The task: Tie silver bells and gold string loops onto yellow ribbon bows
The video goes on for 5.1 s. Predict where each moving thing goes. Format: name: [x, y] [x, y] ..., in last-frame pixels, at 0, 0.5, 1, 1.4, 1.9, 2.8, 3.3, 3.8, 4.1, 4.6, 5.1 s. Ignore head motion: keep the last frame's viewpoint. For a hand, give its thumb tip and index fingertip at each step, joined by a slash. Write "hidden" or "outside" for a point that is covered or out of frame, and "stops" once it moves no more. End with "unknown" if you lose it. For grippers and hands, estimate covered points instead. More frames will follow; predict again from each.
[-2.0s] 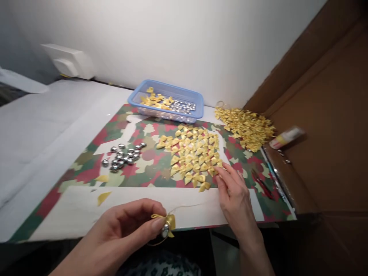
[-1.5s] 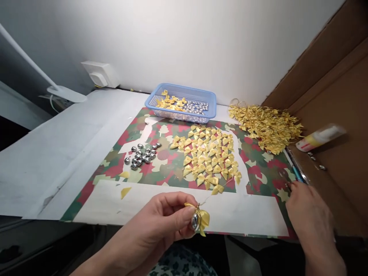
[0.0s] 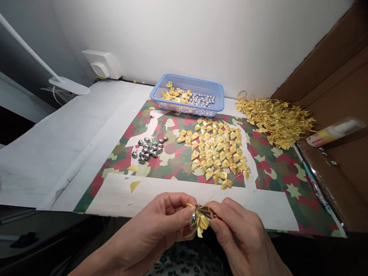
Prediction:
yellow ribbon bow with silver bell and gold loop: [199, 217] [196, 218] [196, 220] [199, 224] [204, 232] [203, 227] [196, 228] [196, 226] [196, 223] [197, 210] [193, 215]
dark red thread snips: [210, 214] [210, 217] [208, 217] [214, 223] [215, 231] [213, 230] [208, 223] [207, 222] [208, 219] [232, 213] [225, 221]
left hand: [201, 207]/[197, 214] [199, 210]/[195, 216] [199, 208]/[194, 219] [202, 221]/[198, 225] [195, 233]/[199, 249] [188, 245]/[208, 259] [199, 223]/[196, 223] [195, 222]/[194, 220] [200, 220]/[196, 220] [199, 207]/[195, 211] [196, 221]/[193, 216]
right hand: [215, 217]/[205, 222] [221, 221]/[209, 220] [215, 220]/[205, 228] [218, 229]/[207, 213] [223, 227]/[213, 218] [221, 232]/[211, 219] [211, 231]/[199, 228] [208, 230]/[206, 245] [207, 223]/[205, 240] [218, 214]/[210, 201] [200, 214]/[205, 228]

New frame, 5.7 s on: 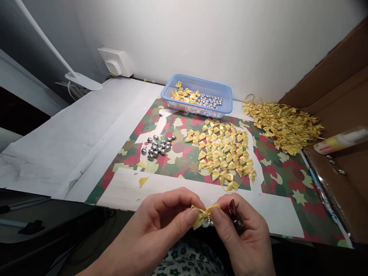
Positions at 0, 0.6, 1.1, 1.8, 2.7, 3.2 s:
yellow ribbon bow with silver bell and gold loop: [205, 215] [204, 218] [204, 212] [186, 182] [182, 179] [179, 178]
sewing needle with yellow thread: hidden hidden hidden [256, 176] [260, 150] [266, 178]
left hand: [205, 209]/[206, 218] [212, 221]/[206, 234] [211, 212]/[208, 221] [190, 181]/[186, 176] [197, 162]/[201, 168] [165, 174]/[172, 174]
right hand: [212, 206]/[214, 225] [211, 209]/[214, 226] [206, 204]/[208, 219] [263, 181]/[257, 177] [264, 159]/[260, 154] [271, 180]/[268, 178]

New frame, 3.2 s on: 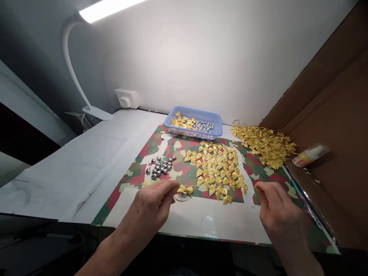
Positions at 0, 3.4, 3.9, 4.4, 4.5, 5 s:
sewing needle with yellow thread: [253, 186] [220, 241] [226, 250] [230, 235] [230, 232] [233, 229]
left hand: [173, 188]/[178, 188] [168, 206]/[165, 217] [175, 229]/[183, 240] [180, 225]/[166, 232] [179, 227]/[163, 231] [172, 233]/[178, 245]

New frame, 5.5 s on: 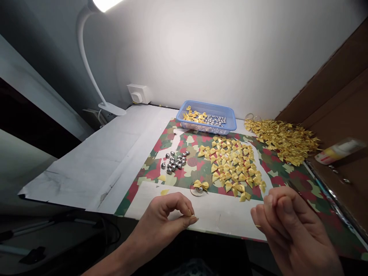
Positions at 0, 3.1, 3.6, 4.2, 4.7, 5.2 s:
sewing needle with yellow thread: [257, 226] [251, 233] [253, 238] [211, 220] [204, 202] [207, 201]
left hand: [194, 219]/[184, 227] [192, 229]/[172, 227] [194, 226]/[177, 217] [195, 231]/[178, 223] [189, 212]/[187, 229] [191, 216]/[193, 197]

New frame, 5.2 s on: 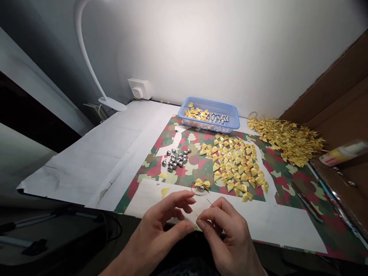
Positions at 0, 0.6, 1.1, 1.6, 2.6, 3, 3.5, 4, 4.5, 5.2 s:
yellow ribbon bow with silver bell and gold loop: [202, 185] [202, 185] [202, 185] [202, 185] [202, 185] [202, 185] [202, 185] [202, 185] [200, 186] [207, 212]
sewing needle with yellow thread: [209, 201] [205, 202] [208, 206] [210, 203] [230, 198] [234, 208] [274, 197] [244, 192] [232, 192] [215, 192]
left hand: [193, 216]/[194, 196] [187, 202]/[190, 220] [204, 236]/[205, 250] [207, 224]/[195, 224] [200, 217]/[177, 217] [199, 216]/[177, 216] [203, 228]/[179, 222] [198, 196]/[195, 189] [190, 184]/[193, 190] [191, 206]/[199, 213]
right hand: [203, 219]/[199, 229] [212, 213]/[202, 222] [215, 222]/[206, 229] [214, 220]/[207, 227] [232, 209]/[224, 213] [246, 204]/[240, 205] [282, 191]/[275, 197] [248, 193]/[244, 194] [209, 188]/[204, 191] [209, 211]/[215, 222]

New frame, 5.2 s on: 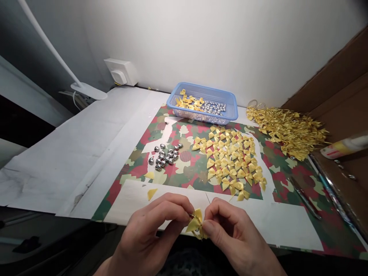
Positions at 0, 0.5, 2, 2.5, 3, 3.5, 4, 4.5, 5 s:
yellow ribbon bow with silver bell and gold loop: [197, 223] [195, 238] [203, 222] [203, 226] [200, 242] [198, 252] [198, 245] [200, 245] [203, 234]
sewing needle with yellow thread: [208, 198] [208, 205] [213, 218] [220, 210] [237, 210] [228, 209] [220, 219] [214, 221] [216, 220]
left hand: [178, 217]/[186, 229] [184, 237]/[192, 212] [186, 207]/[183, 209] [180, 237]/[181, 229] [205, 235]/[205, 237] [201, 247]/[201, 262] [199, 237]/[200, 247] [204, 248]/[202, 246] [195, 239]/[200, 255]
right hand: [199, 222]/[206, 233] [205, 230]/[214, 248] [212, 233]/[210, 256] [222, 228]/[218, 244] [226, 236]/[221, 247] [219, 242]/[215, 260] [217, 249]/[209, 268] [218, 250]/[215, 271] [220, 249]/[216, 271]

